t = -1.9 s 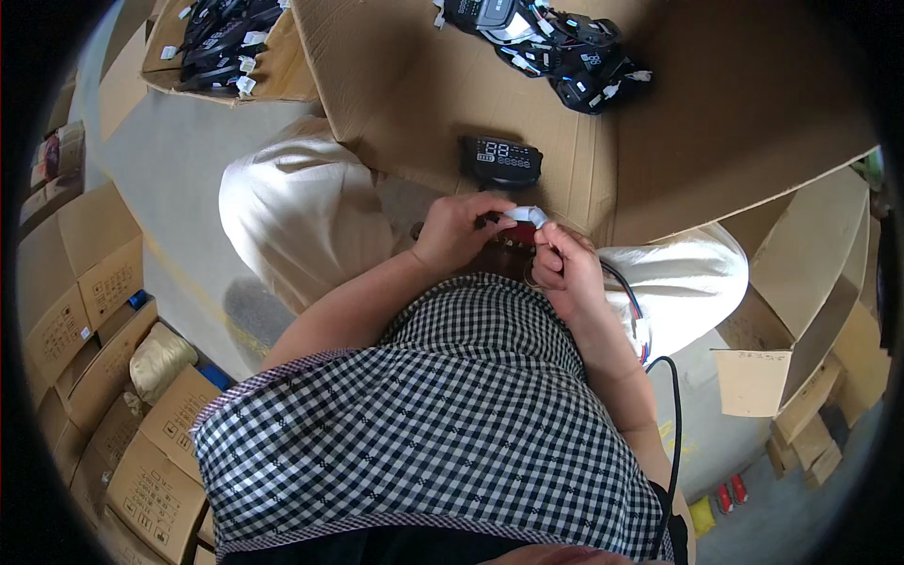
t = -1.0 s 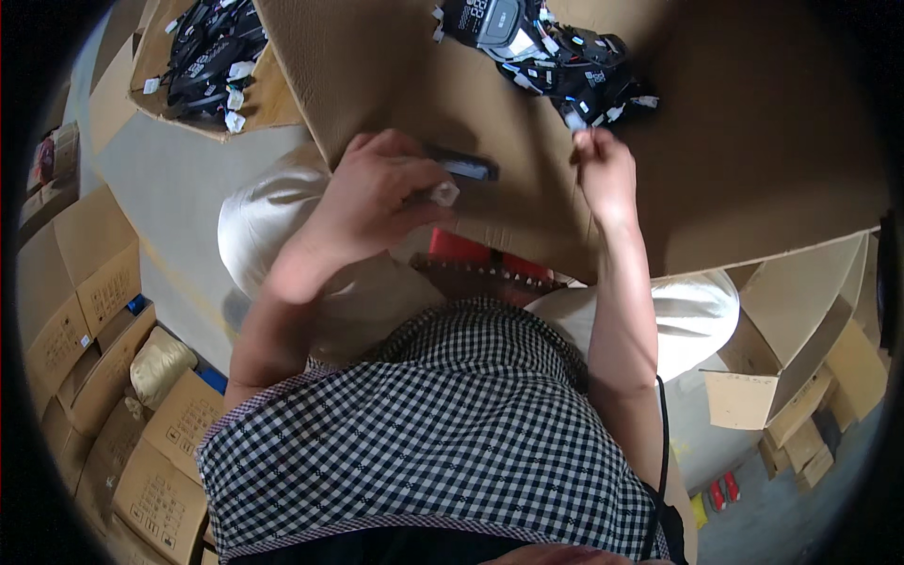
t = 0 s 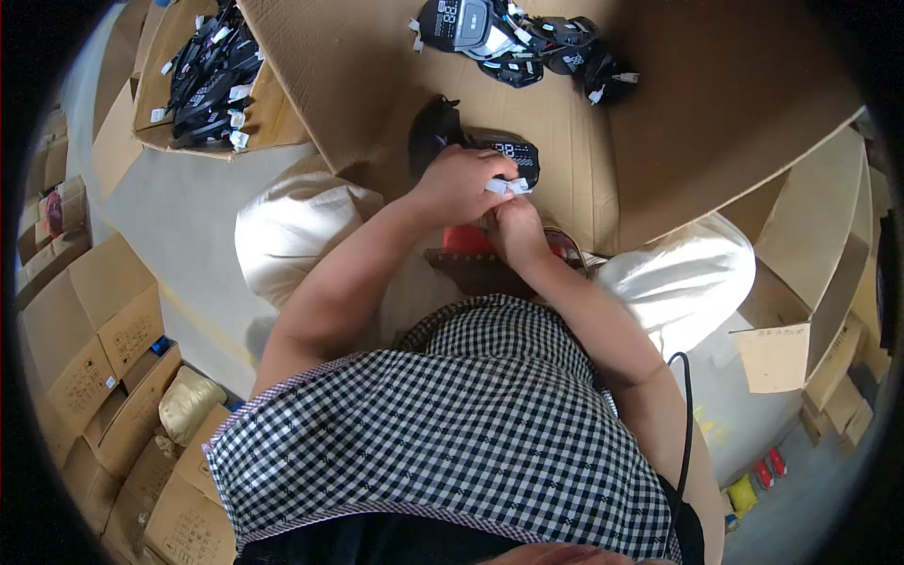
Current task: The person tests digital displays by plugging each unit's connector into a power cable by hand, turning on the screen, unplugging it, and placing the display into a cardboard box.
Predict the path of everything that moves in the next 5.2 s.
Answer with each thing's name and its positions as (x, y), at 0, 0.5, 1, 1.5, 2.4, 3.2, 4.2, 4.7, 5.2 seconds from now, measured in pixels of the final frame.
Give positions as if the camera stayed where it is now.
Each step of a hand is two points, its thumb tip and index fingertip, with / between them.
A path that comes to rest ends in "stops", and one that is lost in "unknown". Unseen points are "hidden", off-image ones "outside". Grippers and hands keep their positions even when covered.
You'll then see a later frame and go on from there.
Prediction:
power cable with white connector: (508, 195) (532, 206) (520, 228) (613, 93) (565, 196) (514, 229) (559, 115) (600, 161) (580, 169)
black digital display: (432, 134) (439, 134) (447, 148) (445, 141) (420, 145) (422, 154) (416, 157) (421, 145) (427, 134)
black digital display: (506, 158) (501, 163) (507, 179) (519, 167) (458, 145) (457, 154) (450, 148) hidden hidden
black digital display: (606, 75) (606, 75) (606, 75) (621, 78) (509, 156) (506, 159) (499, 135) (458, 169) (473, 91)
black digital display: hidden hidden hidden hidden (575, 80) (575, 80) (579, 94) (533, 155) (531, 188)
left hand: (505, 194)/(510, 176) (508, 207)/(513, 193) (487, 260)/(492, 237) (511, 198)/(500, 182) (505, 197)/(508, 186) (496, 226)/(503, 215) (504, 215)/(489, 196) (458, 103)/(462, 106) (499, 146)/(503, 125)
right hand: (487, 211)/(489, 210) (553, 222)/(549, 216) (550, 233)/(545, 232) (613, 100)/(612, 100) (571, 208)/(567, 208) (531, 230)/(530, 245) (575, 126)/(572, 120) (602, 174)/(588, 174) (582, 175)/(573, 179)

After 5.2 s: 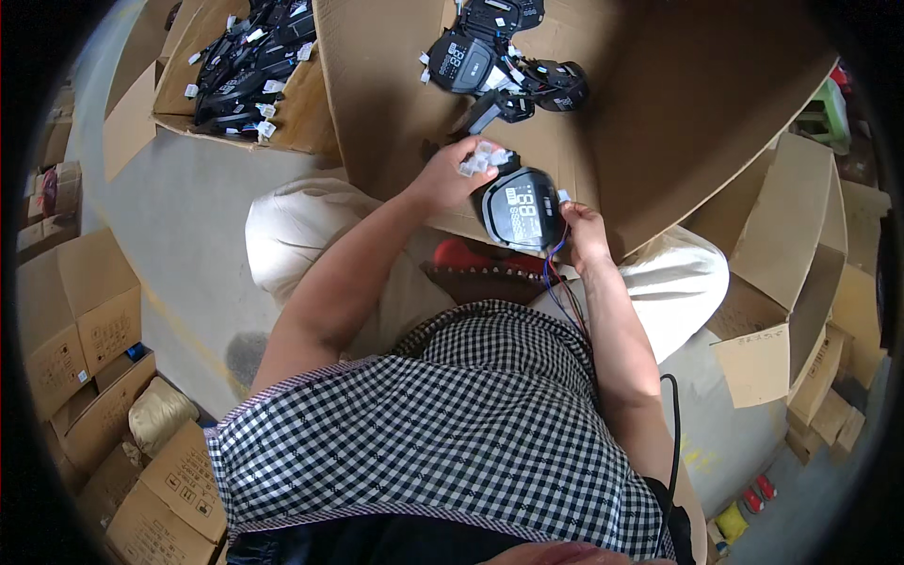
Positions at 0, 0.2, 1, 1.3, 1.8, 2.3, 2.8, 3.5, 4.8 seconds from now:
power cable with white connector: (564, 196) (547, 179) (511, 198) (493, 243) (506, 217) (507, 223) (552, 195) (524, 228) (513, 203)
black digital display: (429, 156) (431, 152) (419, 159) (411, 173) (435, 149) (221, 86) hidden hidden hidden
black digital display: hidden hidden (446, 157) (441, 169) (468, 153) (235, 80) hidden hidden hidden
black digital display: (479, 117) (490, 139) (478, 148) (474, 164) (481, 156) (242, 72) hidden hidden hidden
black digital display: (521, 210) (510, 208) (510, 211) (520, 212) (507, 209) (245, 88) hidden hidden hidden
black digital display: hidden hidden hidden hidden (468, 78) (468, 78) (468, 78) (454, 45) (444, 167)
left hand: (496, 170)/(499, 152) (493, 185)/(497, 167) (486, 201)/(485, 189) (475, 229)/(473, 224) (467, 219)/(467, 190) outside (450, 61)/(465, 28) (509, 116)/(512, 76) (453, 225)/(459, 216)
right hand: (565, 202)/(557, 205) (551, 187)/(541, 199) (525, 200)/(527, 215) (500, 241)/(494, 254) (520, 223)/(513, 244) (519, 231)/(511, 246) (561, 207)/(554, 226) (534, 238)/(530, 260) (517, 215)/(519, 238)

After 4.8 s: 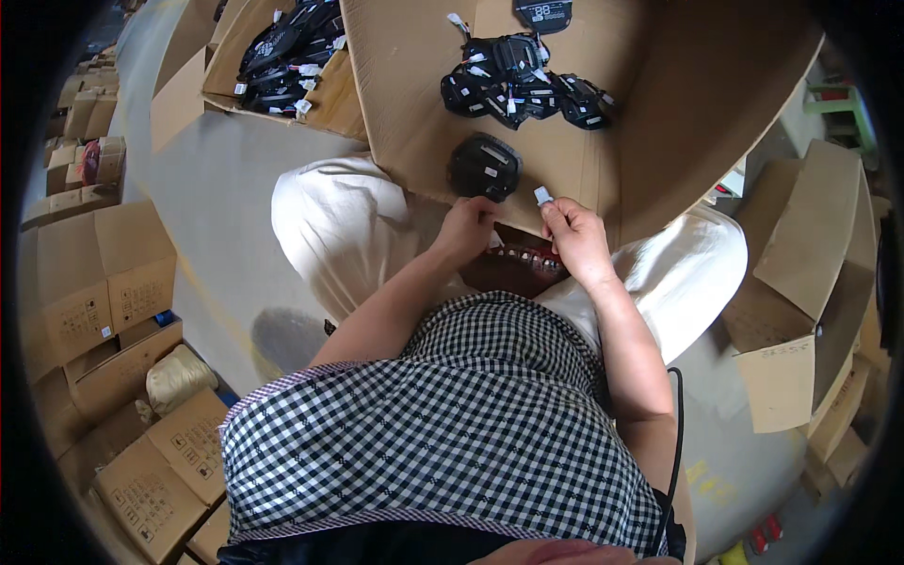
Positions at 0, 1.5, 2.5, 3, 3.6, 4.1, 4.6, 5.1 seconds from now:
power cable with white connector: (542, 196) (532, 268) (544, 110) (551, 232) (554, 237) (548, 249) (591, 181) (569, 109)
black digital display: (483, 167) (516, 208) (512, 171) (487, 159) (489, 170) (470, 181) (448, 177) (491, 165)
black digital display: hidden hidden (539, 106) (571, 163) (552, 199) (544, 195) (524, 195) (532, 157)
black digital display: hidden hidden hidden hidden hidden hidden (553, 90) (554, 109)
left hand: (488, 218)/(494, 211) (515, 267)/(523, 257) (527, 134)/(531, 141) (542, 221)/(573, 187) (534, 241)/(538, 227) (523, 249)/(527, 234) (511, 239)/(512, 228) (564, 211)/(560, 211)
right hand: (545, 207)/(546, 228) (558, 270)/(557, 270) (540, 106)/(543, 110) (560, 217)/(550, 225) (563, 249)/(564, 255) (555, 250)/(550, 270) (597, 185)/(593, 202) (570, 119)/(568, 121)

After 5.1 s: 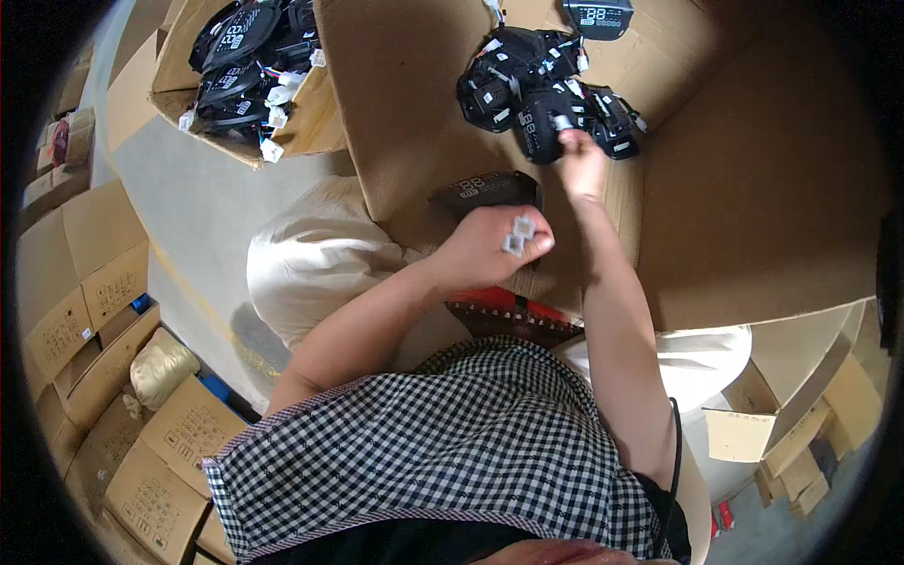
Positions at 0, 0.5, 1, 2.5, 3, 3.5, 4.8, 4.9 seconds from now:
power cable with white connector: (564, 124) (625, 235) (586, 224) (531, 230) (545, 173) (558, 117) (531, 209) (523, 214)
black digital display: (477, 194) (502, 217) (457, 157) hidden hidden hidden hidden hidden
black digital display: (520, 191) (516, 203) (493, 154) hidden hidden hidden hidden hidden
black digital display: (548, 124) (572, 231) (532, 218) hidden hidden hidden hidden hidden
black digital display: hidden hidden hidden (460, 101) (460, 101) (498, 124) (510, 227) (511, 227)
left hand: (546, 250)/(541, 248) (514, 161)/(529, 146) (506, 227)/(518, 217) (243, 44)/outside (516, 166)/(520, 155) (505, 163)/(489, 179) (513, 221)/(513, 209) (511, 225)/(510, 216)
right hand: (563, 136)/(561, 136) (632, 248)/(622, 248) (591, 233)/(580, 239) (534, 237)/(527, 252) (510, 152)/(509, 151) (557, 128)/(551, 133) (540, 213)/(537, 226) (535, 218)/(533, 233)

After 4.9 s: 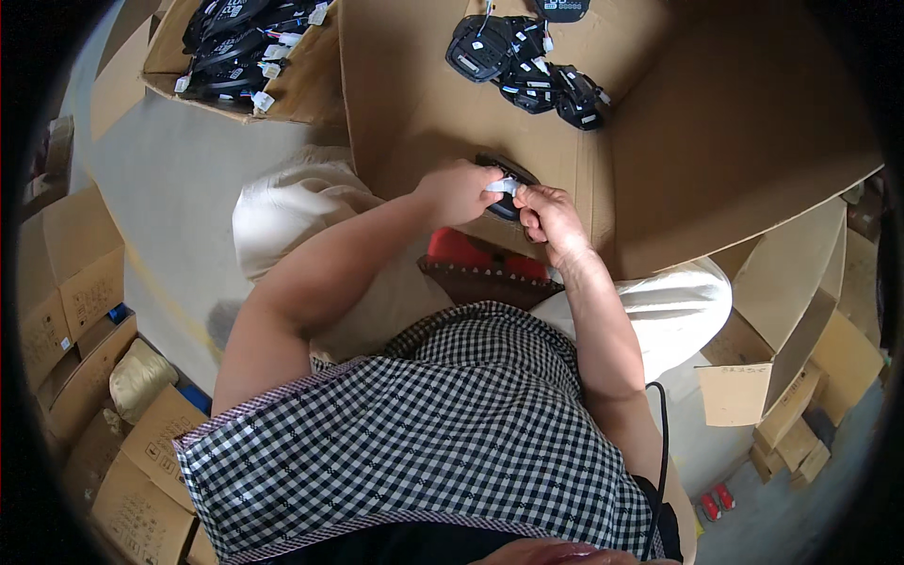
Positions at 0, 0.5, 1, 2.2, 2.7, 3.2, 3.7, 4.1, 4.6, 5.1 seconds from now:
power cable with white connector: (510, 186) (550, 177) (531, 121) (570, 237) (525, 250) (521, 240) (545, 124) (633, 102) (619, 203) (608, 205)
black digital display: (506, 186) (497, 161) (509, 100) (518, 174) (506, 174) (486, 155) (498, 97) (476, 102) (505, 195) (505, 197)
black digital display: (528, 89) (528, 89) (523, 105) (530, 199) (529, 199) (522, 193) (513, 115) (493, 178) (517, 172) (516, 166)
black digital display: (579, 97) (579, 97) (579, 97) (579, 97) (579, 97) (579, 97) (580, 108) (591, 86) (581, 170) (575, 174)
left hand: (497, 199)/(495, 191) (481, 191)/(475, 186) (503, 148)/(500, 138) (515, 241)/(527, 233) (504, 254)/(510, 243) (499, 237)/(493, 227) (536, 196)/(532, 166) (523, 145)/(519, 159) (496, 98)/(502, 117) (509, 104)/(519, 107)
right hand: (522, 189)/(520, 205) (558, 181)/(556, 194) (531, 123)/(527, 128) (574, 253)/(574, 264) (553, 267)/(546, 263) (553, 244)/(546, 242) (550, 127)/(551, 127) (631, 111)/(622, 112) (625, 213)/(620, 214) (614, 215)/(607, 213)

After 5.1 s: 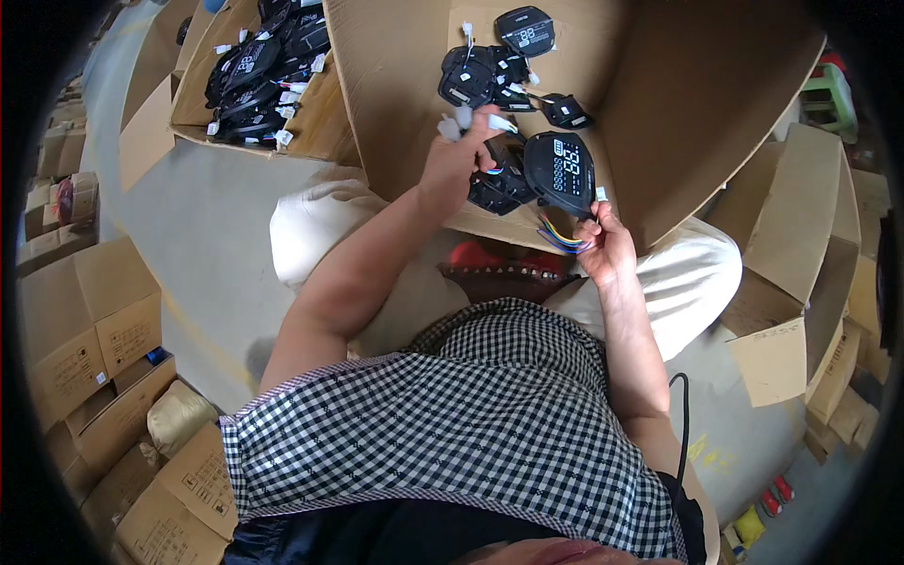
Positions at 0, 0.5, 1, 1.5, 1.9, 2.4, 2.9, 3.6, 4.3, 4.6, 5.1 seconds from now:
power cable with white connector: (600, 195) (568, 220) (525, 248) (523, 234) (552, 229) (543, 211) (531, 237) (505, 232) (528, 239) (523, 259) (524, 245)
black digital display: (490, 192) (451, 171) (443, 184) (425, 196) (315, 114) hidden hidden hidden hidden hidden hidden
black digital display: (508, 175) (491, 165) (492, 172) (469, 167) (269, 106) hidden hidden hidden hidden hidden hidden
black digital display: (559, 171) (540, 222) (530, 219) (514, 213) (248, 227) hidden hidden hidden hidden hidden hidden
black digital display: (468, 78) (468, 78) (468, 78) (468, 78) (468, 78) (468, 78) (454, 89) (471, 89) (509, 186) stops
left hand: (489, 122)/(500, 123) (529, 225)/(523, 207) (514, 268)/(507, 247) (517, 254)/(515, 221) (161, 81)/(198, 65) (293, 11)/(280, 1) (454, 53)/(432, 45) (471, 115)/(468, 109) (525, 251)/(523, 229) (513, 260)/(515, 239) (509, 249)/(511, 232)
right hand: (609, 203)/(601, 202) (578, 224)/(573, 230) (536, 261)/(533, 262) (532, 246)/(528, 252) (562, 232)/(562, 243) (556, 218)/(558, 221) (548, 250)/(555, 247) (516, 246)/(530, 247) (544, 249)/(549, 248) (536, 271)/(540, 274) (549, 255)/(552, 256)

